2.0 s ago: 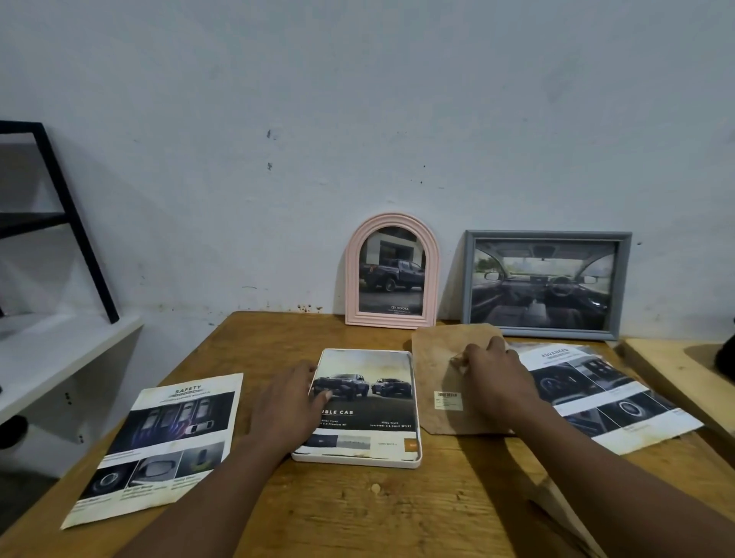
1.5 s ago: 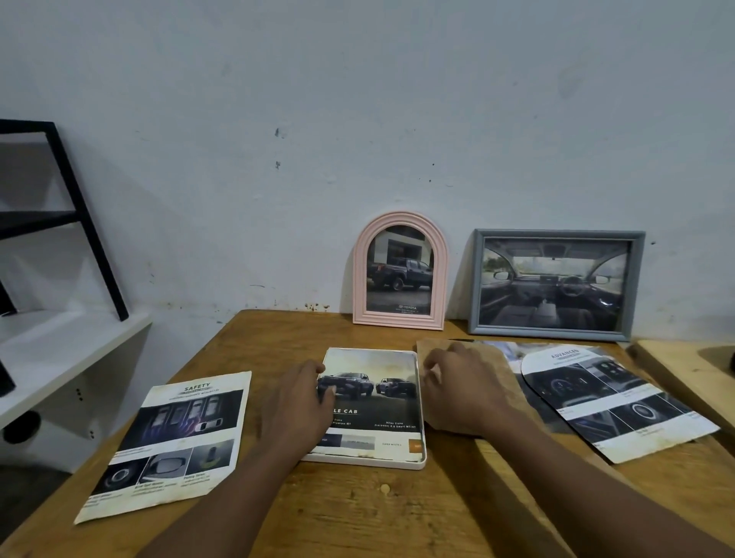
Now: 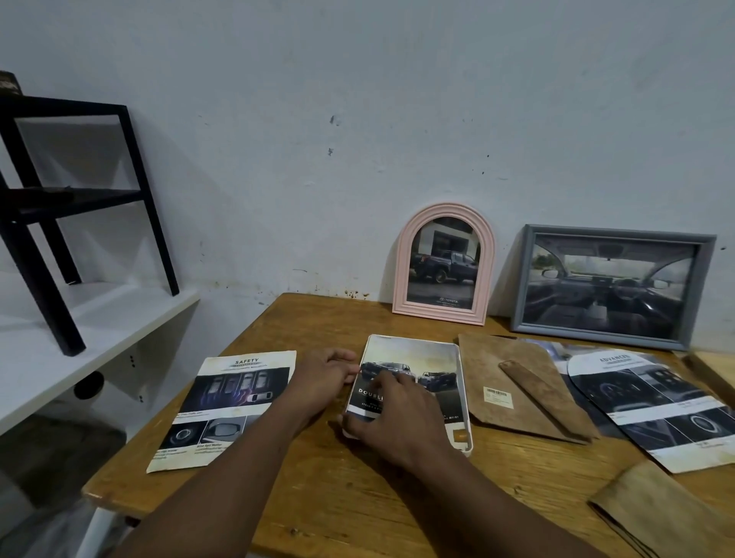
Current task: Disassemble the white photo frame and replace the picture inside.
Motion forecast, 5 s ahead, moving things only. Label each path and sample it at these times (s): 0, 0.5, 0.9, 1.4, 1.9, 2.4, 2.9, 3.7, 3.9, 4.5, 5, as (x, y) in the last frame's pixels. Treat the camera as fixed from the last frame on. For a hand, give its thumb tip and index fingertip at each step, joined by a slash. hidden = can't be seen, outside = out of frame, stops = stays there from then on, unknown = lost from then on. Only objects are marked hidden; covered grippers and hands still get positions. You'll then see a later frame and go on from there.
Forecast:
Double Cab picture of two trucks: (409, 391) (409, 390) (411, 391) (411, 390) (400, 365) (421, 317) (599, 359) (647, 396) (642, 392) (632, 391) (632, 391)
Safety sheet with yellow truck on reverse: (225, 408) (225, 408) (225, 408) (225, 408) (225, 408) (225, 408) (225, 408) (225, 408) (225, 408) (248, 404) (245, 403)
left hand: (349, 366)/(357, 358) (361, 365)/(366, 359) (354, 360)/(363, 358) (359, 359)/(366, 357) (361, 335)/(358, 323) (385, 294)/(390, 281) (537, 339)/(533, 330) (591, 360)/(587, 356) (553, 345)/(539, 331) (240, 377)/(224, 373) (213, 384)/(199, 390)
right hand: (336, 413)/(372, 376) (372, 389)/(374, 399) (335, 418)/(366, 400) (364, 389)/(365, 399) (412, 359)/(416, 361) (476, 336)/(471, 334) (669, 348)/(666, 343) (686, 372)/(689, 370) (624, 342)/(625, 340) (287, 372)/(289, 361) (281, 369)/(282, 359)

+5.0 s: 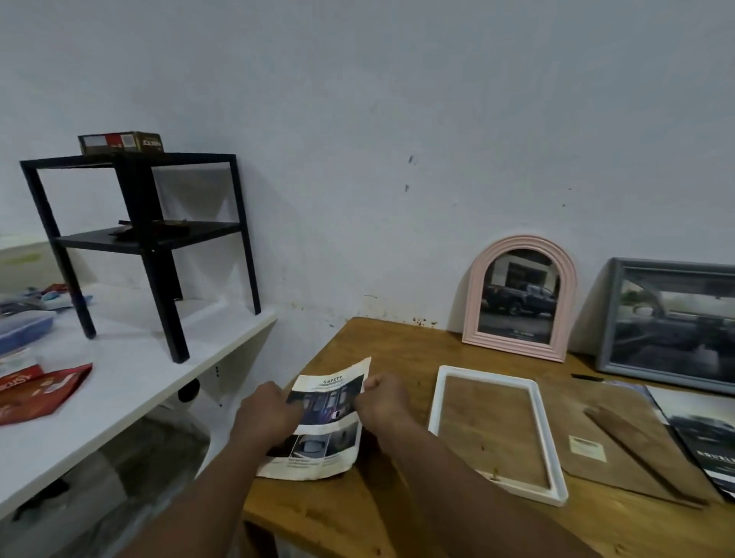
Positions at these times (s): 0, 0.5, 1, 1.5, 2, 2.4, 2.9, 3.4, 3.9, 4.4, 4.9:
Safety sheet with yellow truck on reverse: (322, 421) (467, 389) (469, 425) (474, 428) stops
left hand: (302, 400)/(289, 405) (429, 361)/(423, 353) (444, 394)/(445, 380) (460, 407)/(464, 394) (457, 397)/(460, 392) (456, 413)/(461, 402) (451, 415)/(454, 407) (439, 415)/(445, 397) (442, 416)/(444, 403) (432, 414)/(443, 404) (441, 433)/(444, 420)
right hand: (363, 392)/(364, 382) (531, 379)/(523, 371) (545, 417)/(538, 401) (523, 424)/(526, 405) (515, 422)/(507, 400) (507, 416)/(503, 405) (497, 411)/(494, 397) (497, 424)/(495, 396) (496, 419)/(492, 397) (502, 409)/(500, 390) (491, 417)/(490, 395)

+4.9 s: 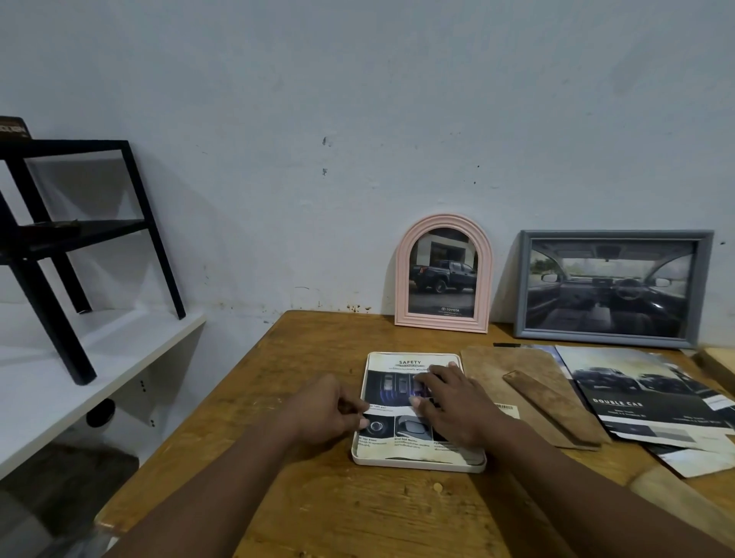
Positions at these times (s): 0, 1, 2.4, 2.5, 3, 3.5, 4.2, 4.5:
brown backing board with stand: (529, 397) (529, 397) (420, 397) (416, 398) (413, 407) stops
left hand: (367, 418)/(371, 404) (364, 408)/(369, 390) (358, 398)/(382, 387) (357, 399)/(384, 388) (361, 395)/(370, 382) (370, 397)/(371, 379) (393, 385)/(388, 360) (394, 384)/(389, 360)
right hand: (414, 395)/(416, 372) (432, 397)/(431, 384) (420, 394)/(427, 376) (417, 399)/(425, 379) (410, 403)/(414, 380) (405, 405)/(414, 377) (408, 389)/(416, 373) (410, 386)/(418, 375)

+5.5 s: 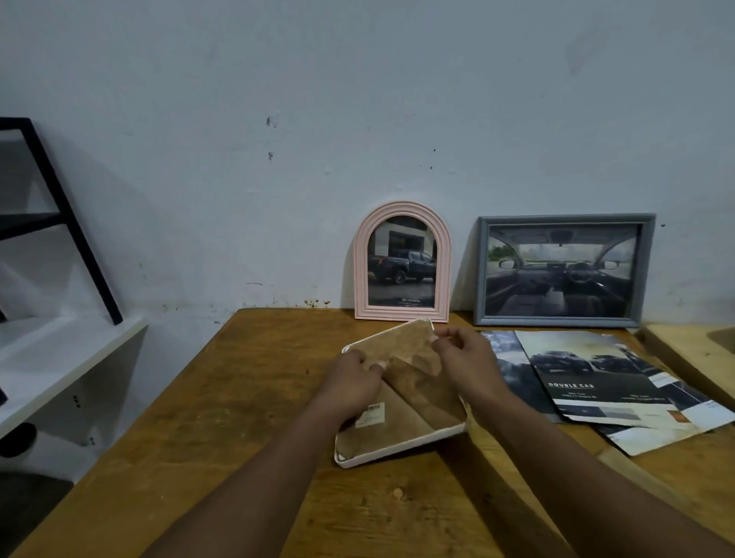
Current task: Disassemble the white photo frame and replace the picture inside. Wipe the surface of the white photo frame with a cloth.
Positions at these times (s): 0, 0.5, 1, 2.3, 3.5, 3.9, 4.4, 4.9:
white photo frame: (401, 392) (384, 373) (405, 405) (418, 415) (416, 412) stops
Safety sheet with yellow truck on reverse: hidden (387, 372) (405, 403) (416, 411) stops
tan cloth: (634, 479) (634, 479) (634, 479) (657, 542) (432, 360) (418, 386) (396, 426) (449, 441)
left hand: (381, 357)/(371, 352) (366, 282)/(387, 321) (365, 364)/(365, 392) (407, 400)/(385, 361) (377, 365)/(359, 325) (377, 360)/(358, 329) stops
right hand: (437, 333)/(432, 328) (420, 299)/(414, 292) (435, 356)/(445, 345) (575, 484)/(549, 445) (411, 389)/(414, 377) (409, 418)/(397, 405) (391, 450)/(372, 445) (412, 492)/(419, 484)

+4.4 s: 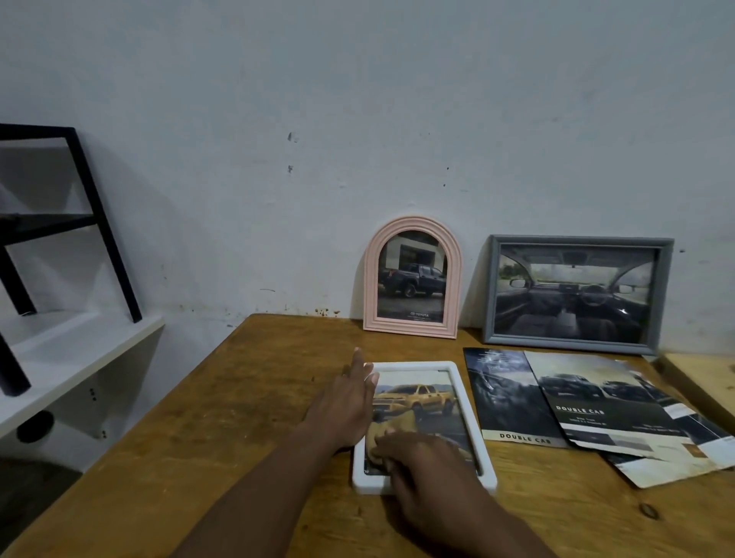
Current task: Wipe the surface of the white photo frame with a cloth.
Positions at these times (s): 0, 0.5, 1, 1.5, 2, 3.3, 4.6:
tan cloth: (390, 435) (442, 455) (390, 478) (449, 462) (449, 360) (405, 505) (394, 408)
left hand: (376, 371)/(362, 342) (376, 373)/(363, 346) (375, 374)/(366, 352) (393, 398)/(380, 373) (429, 403)/(410, 364) (399, 363)/(402, 361) (389, 352)/(369, 330)
right hand: (388, 462)/(370, 456) (407, 507)/(415, 500) (394, 494)/(383, 474) (458, 444)/(450, 437) (439, 364)/(434, 350) (435, 453)/(417, 412) (445, 426)/(448, 385)

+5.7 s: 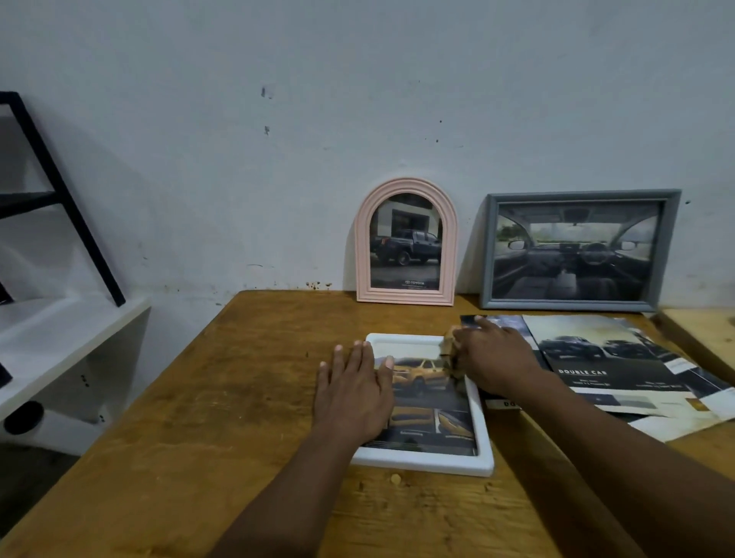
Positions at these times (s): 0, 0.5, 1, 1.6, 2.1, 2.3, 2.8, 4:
white photo frame: (418, 402) (417, 399) (417, 398) (415, 396) (415, 399) (419, 404) (409, 390) (293, 253)
Safety sheet with yellow truck on reverse: (419, 399) (419, 399) (419, 399) (419, 399) (419, 399) (419, 401) (409, 388) (293, 253)
tan cloth: (455, 351) (469, 410) (469, 416) (530, 475) (550, 486) (562, 498) (562, 498) hidden
left hand: (387, 360)/(366, 340) (389, 361)/(366, 342) (388, 362)/(365, 342) (381, 365)/(357, 362) (371, 379)/(362, 385) (376, 386)/(358, 384) (365, 380)/(358, 371) (274, 269)/(249, 245)
right hand: (456, 355)/(457, 340) (460, 413)/(475, 406) (470, 409)/(473, 415) (542, 498)/(513, 461) (514, 442)/(512, 430) (478, 403)/(486, 398) (459, 378)/(467, 371) (327, 256)/(329, 243)

